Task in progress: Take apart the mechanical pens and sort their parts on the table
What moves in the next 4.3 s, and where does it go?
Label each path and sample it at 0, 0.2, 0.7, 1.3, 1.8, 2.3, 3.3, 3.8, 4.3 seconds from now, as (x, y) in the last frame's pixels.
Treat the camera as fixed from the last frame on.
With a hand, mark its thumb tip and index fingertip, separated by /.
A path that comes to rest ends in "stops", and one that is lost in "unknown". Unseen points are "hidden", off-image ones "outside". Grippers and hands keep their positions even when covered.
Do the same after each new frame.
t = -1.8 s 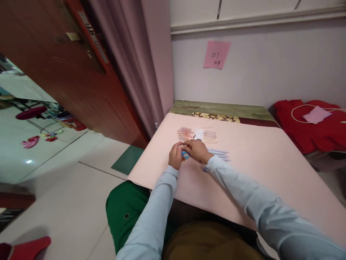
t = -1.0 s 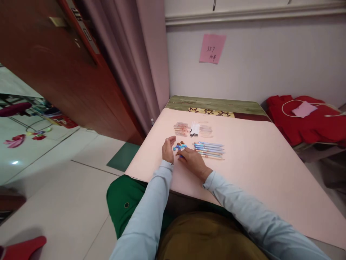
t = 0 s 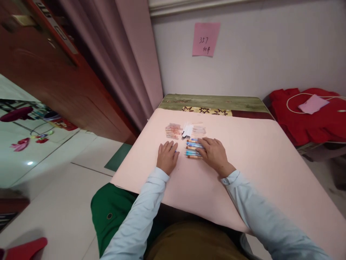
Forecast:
left hand: (178, 153)/(179, 145) (177, 153)/(178, 145) (182, 157)/(184, 151) (195, 160)/(195, 157) (194, 159)/(194, 161) (192, 160)/(191, 160) (187, 157)/(186, 158) (192, 161)/(189, 158) (177, 154)/(171, 146)
right hand: (198, 148)/(198, 140) (203, 149)/(202, 146) (204, 164)/(204, 161) (201, 161)/(197, 158) (201, 161)/(201, 156) (202, 163)/(204, 159) (201, 165)/(201, 158) (201, 165)/(199, 161) (204, 161)/(203, 160)

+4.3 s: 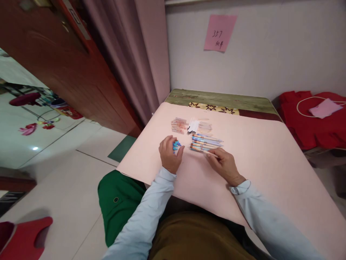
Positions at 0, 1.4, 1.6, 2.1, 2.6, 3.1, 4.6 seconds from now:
peach mechanical pen with brown end: (205, 152) (202, 146) (197, 148) (198, 150) (199, 151) (198, 151) (194, 148)
left hand: (183, 146)/(177, 138) (176, 146)/(174, 136) (190, 145)/(185, 137) (193, 147)/(189, 149) (191, 145)/(188, 148) (189, 143)/(188, 147) (193, 146)/(190, 149)
right hand: (209, 155)/(208, 154) (206, 151)/(204, 148) (202, 152)/(199, 149) (204, 154)/(205, 155) (202, 155)/(203, 153) (202, 155)/(202, 152) (200, 153)/(203, 154)

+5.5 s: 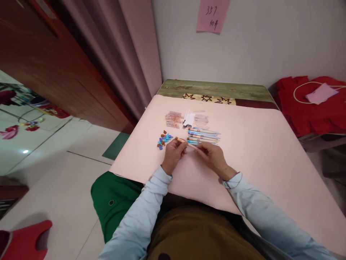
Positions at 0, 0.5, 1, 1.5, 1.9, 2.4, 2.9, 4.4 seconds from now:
peach mechanical pen with brown end: (190, 144) (189, 145) (193, 147) (198, 147) (198, 147) (198, 147) (204, 145) (197, 148)
left hand: (189, 142)/(186, 146) (188, 142)/(186, 147) (183, 141)/(182, 142) (181, 141)/(182, 141) (182, 143)/(178, 132) (180, 140)/(176, 130) (176, 139)/(173, 137) (185, 151)/(187, 150)
right hand: (196, 149)/(196, 151) (197, 150)/(197, 153) (198, 149)/(198, 148) (200, 147)/(200, 147) (200, 148)/(200, 147) (201, 147)/(201, 147) (206, 146)/(205, 146) (201, 149)/(199, 149)

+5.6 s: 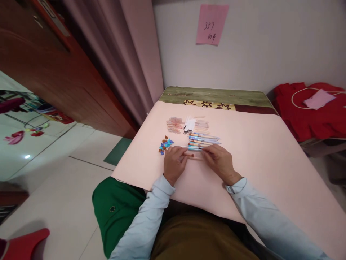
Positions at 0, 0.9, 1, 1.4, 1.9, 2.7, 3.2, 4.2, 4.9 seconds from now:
light blue mechanical pen: (196, 148) (190, 155) (191, 155) (188, 155) (188, 153) (188, 153) (189, 148) stops
left hand: (186, 155)/(188, 150) (191, 158)/(188, 148) (190, 157)/(188, 154) (194, 158)/(191, 151) (192, 155)/(193, 153) (192, 155)/(193, 154) (191, 149)/(192, 148) (191, 142)/(192, 145) (190, 145)/(186, 144)
right hand: (204, 152)/(202, 151) (202, 156)/(201, 155) (200, 156)/(198, 154) (201, 156)/(197, 158) (197, 158)/(194, 160) (197, 159)/(197, 165) (197, 156)/(199, 160) (193, 152)/(196, 164) (198, 145)/(197, 158)

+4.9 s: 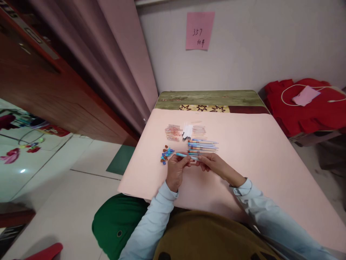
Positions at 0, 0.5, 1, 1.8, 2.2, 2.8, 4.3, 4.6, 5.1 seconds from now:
light blue mechanical pen: (188, 157) (189, 155) (193, 155) (199, 157) (207, 156) (208, 158) (201, 156) (201, 156) hidden
peach mechanical pen with brown cap: (201, 152) (201, 152) (201, 152) (201, 152) (201, 152) (201, 152) (201, 152) (202, 151) (193, 156)
left hand: (190, 156)/(187, 154) (190, 154)/(187, 153) (191, 152)/(188, 153) (183, 159)/(184, 151) (181, 156)/(177, 146) (177, 160)/(173, 149) (189, 161)/(190, 157) (189, 157)/(185, 150) (195, 157)/(197, 154)
right hand: (197, 156)/(198, 167) (198, 154)/(199, 163) (199, 158)/(203, 160) (207, 159)/(208, 158) (209, 158)/(210, 158) (209, 160)/(210, 158) (212, 154)/(210, 151) (211, 153)/(210, 152) (202, 159)/(200, 169)

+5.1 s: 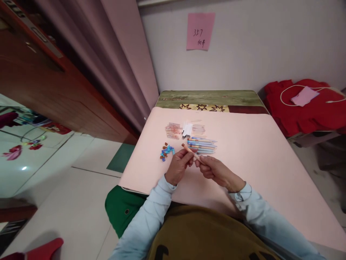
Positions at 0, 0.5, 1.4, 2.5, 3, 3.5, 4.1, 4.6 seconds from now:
peach mechanical pen with brown cap: (192, 153) (191, 152) (192, 149) (201, 155) (206, 155) stops
left hand: (194, 153)/(196, 151) (192, 151)/(194, 151) (195, 147)/(193, 150) (189, 150)/(188, 152) (184, 152)/(181, 141) (181, 150)/(178, 137) (181, 148)/(183, 143) (180, 146)/(179, 136)
right hand: (200, 156)/(199, 166) (196, 158)/(197, 166) (198, 151)/(198, 160) (204, 156)/(206, 157) stops

